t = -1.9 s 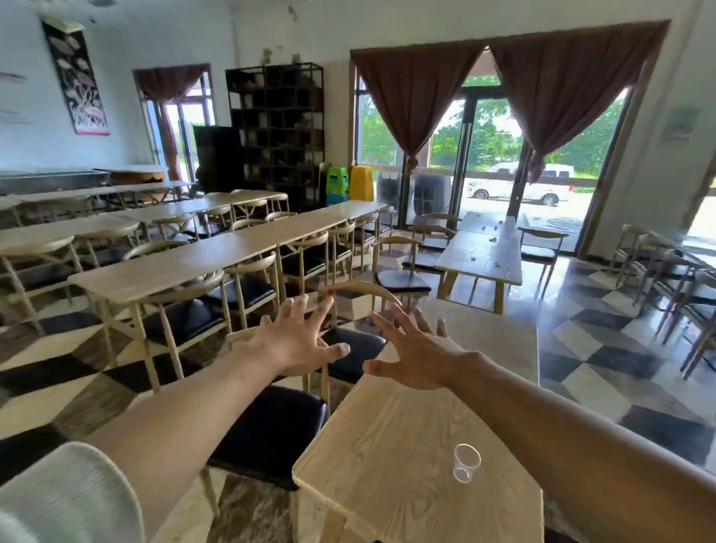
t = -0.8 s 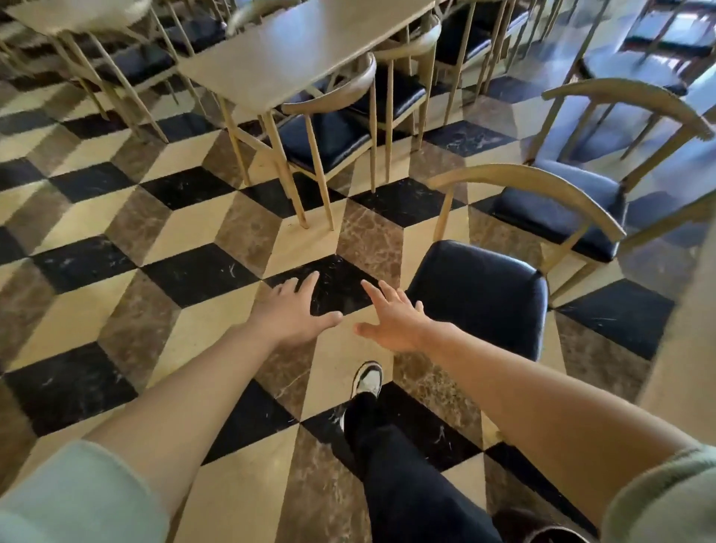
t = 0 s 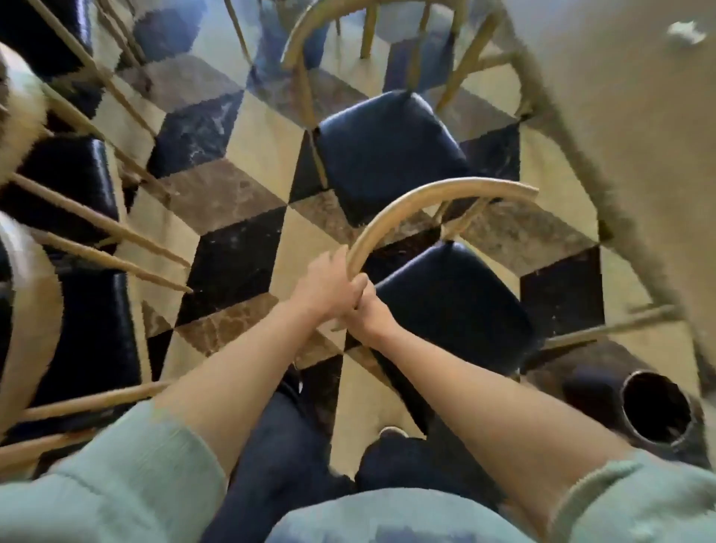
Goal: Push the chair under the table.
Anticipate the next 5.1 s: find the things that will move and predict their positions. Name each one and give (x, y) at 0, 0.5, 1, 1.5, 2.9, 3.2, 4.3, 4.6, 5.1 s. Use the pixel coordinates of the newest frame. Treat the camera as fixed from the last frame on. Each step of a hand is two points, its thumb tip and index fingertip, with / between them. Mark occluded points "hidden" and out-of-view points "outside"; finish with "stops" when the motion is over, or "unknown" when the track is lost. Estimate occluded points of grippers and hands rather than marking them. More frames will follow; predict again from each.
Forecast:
wooden chair with black seat: (447, 291) (439, 313) (445, 275) (492, 250) (544, 258) (553, 258) stops
wooden chair with black seat: (386, 146) (386, 146) (386, 146) (386, 146) (386, 146) (386, 146) (375, 145) (380, 136) (425, 114)
left hand: (362, 276)/(341, 248) (399, 216)/(403, 198) (380, 229)/(370, 206) (474, 259)/(444, 238) (540, 212)/(498, 219) (443, 118)/(417, 136) outside outside (370, 17)/(362, 5)
right hand: (332, 304)/(345, 289) (334, 289)/(366, 267) (363, 319)/(374, 277) (520, 324)/(525, 316) (571, 287)/(571, 259) (483, 184)/(499, 166) (285, 36)/(309, 40) (283, 43)/(303, 41) (367, 86)/(368, 67)

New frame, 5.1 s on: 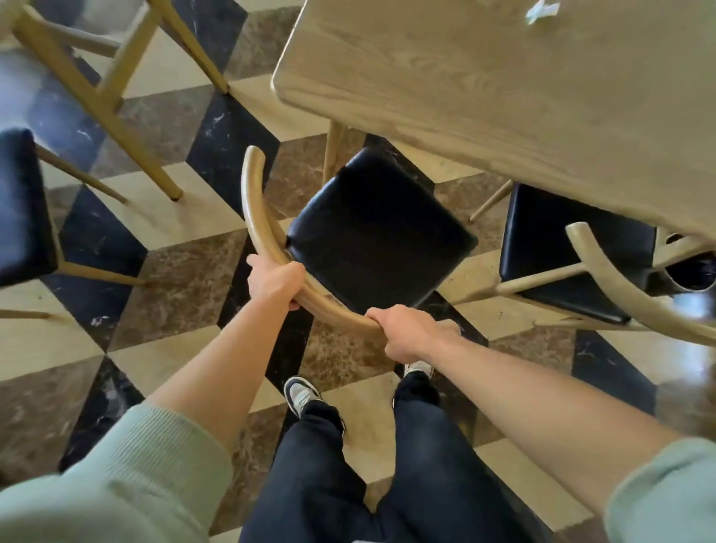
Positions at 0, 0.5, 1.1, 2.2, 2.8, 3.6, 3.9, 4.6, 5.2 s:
wooden chair with black seat: (367, 238) (405, 227) (398, 209) hidden hidden hidden hidden hidden hidden
left hand: (300, 270)/(270, 261) (421, 259)/(395, 262) (405, 218)/(388, 223) outside outside outside outside outside outside
right hand: (388, 345)/(367, 327) (511, 278)/(506, 273) (491, 251)/(486, 249) outside outside outside outside outside outside

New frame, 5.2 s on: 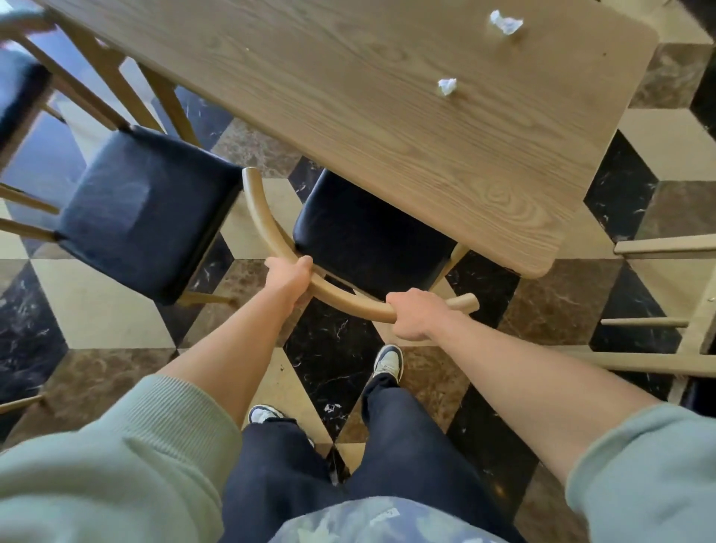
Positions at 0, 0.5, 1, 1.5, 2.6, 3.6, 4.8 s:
wooden chair with black seat: (364, 241) (370, 215) (370, 215) (370, 215) (370, 215) hidden hidden
wooden chair with black seat: (142, 209) (142, 209) (133, 186) (144, 208) (206, 146) (177, 117) (177, 117)
wooden chair with black seat: (17, 95) (17, 95) (17, 95) (17, 95) (17, 95) (17, 95) outside
left hand: (302, 257)/(272, 261) (26, 185)/(31, 193) outside outside (90, 129)/(85, 140) outside outside
right hand: (397, 327)/(391, 315) (165, 211)/(185, 181) outside outside (200, 175)/(185, 167) outside outside

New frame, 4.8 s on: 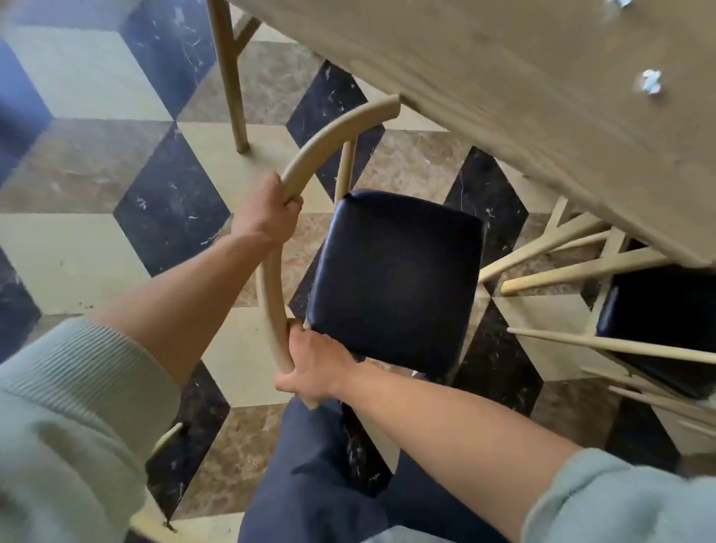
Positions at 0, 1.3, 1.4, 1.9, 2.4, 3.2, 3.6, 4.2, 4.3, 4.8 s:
wooden chair with black seat: (386, 277) (454, 229) (456, 230) stops
left hand: (295, 196)/(282, 195) (518, 271)/(473, 273) (520, 275)/(464, 273) (403, 198)/(377, 235) outside outside outside outside outside outside
right hand: (280, 379)/(294, 343) (614, 308)/(607, 303) (618, 312)/(611, 308) (510, 230)/(495, 221) outside outside outside outside outside outside

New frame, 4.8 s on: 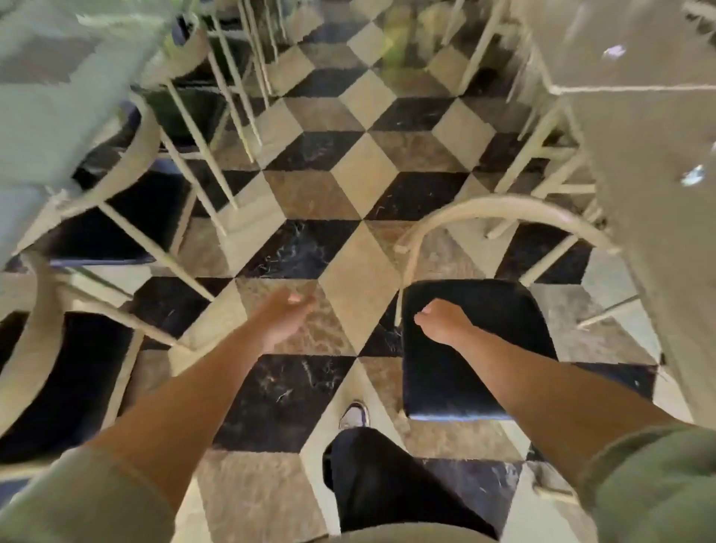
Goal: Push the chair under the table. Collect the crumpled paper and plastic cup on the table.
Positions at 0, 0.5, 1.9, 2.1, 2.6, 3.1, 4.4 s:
wooden chair with black seat: (481, 330) (488, 323) (544, 331) (556, 358) (572, 405) (572, 405) hidden
left hand: (317, 298)/(304, 298) (492, 173)/(473, 184) (515, 272)/(507, 266) (542, 312)/(530, 303) (598, 362)/(576, 354) (603, 347)/(564, 352) (713, 181)/outside
right hand: (414, 314)/(422, 328) (415, 213)/(441, 225) (548, 371)/(546, 370) (592, 426)/(587, 423) (644, 512)/(630, 495) (660, 505)/(633, 483) outside

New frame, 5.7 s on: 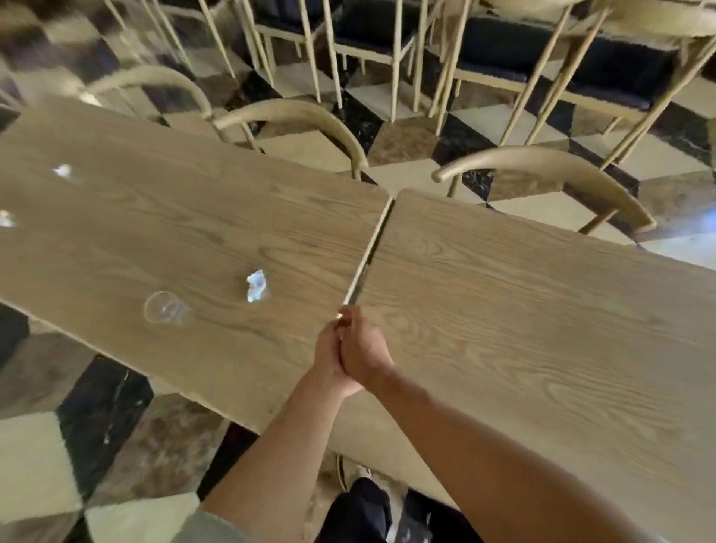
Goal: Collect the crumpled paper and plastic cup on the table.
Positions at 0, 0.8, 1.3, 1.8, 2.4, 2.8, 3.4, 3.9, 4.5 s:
crumpled white paper: (256, 286) (242, 278) (146, 284) (147, 282) (142, 287) (123, 285) (124, 286) hidden hidden
clear plastic cup: (167, 308) (167, 308) (159, 292) (164, 289) (157, 292) (147, 292) (145, 290) (150, 289) (170, 288)
left hand: (347, 325)/(357, 324) (143, 318)/(151, 307) (155, 288)/(157, 286) (153, 295)/(158, 277) (130, 295)/(141, 275) (135, 316)/(136, 286) (151, 336)/(150, 336) (124, 281)/(116, 295) (170, 297)/(162, 280)
right hand: (347, 327)/(339, 317) (248, 290)/(249, 280) (164, 295)/(169, 293) (163, 302)/(169, 271) (158, 307)/(163, 275) (152, 300)/(155, 289) (155, 278)/(158, 281) (158, 282)/(153, 284) (163, 296)/(161, 265)

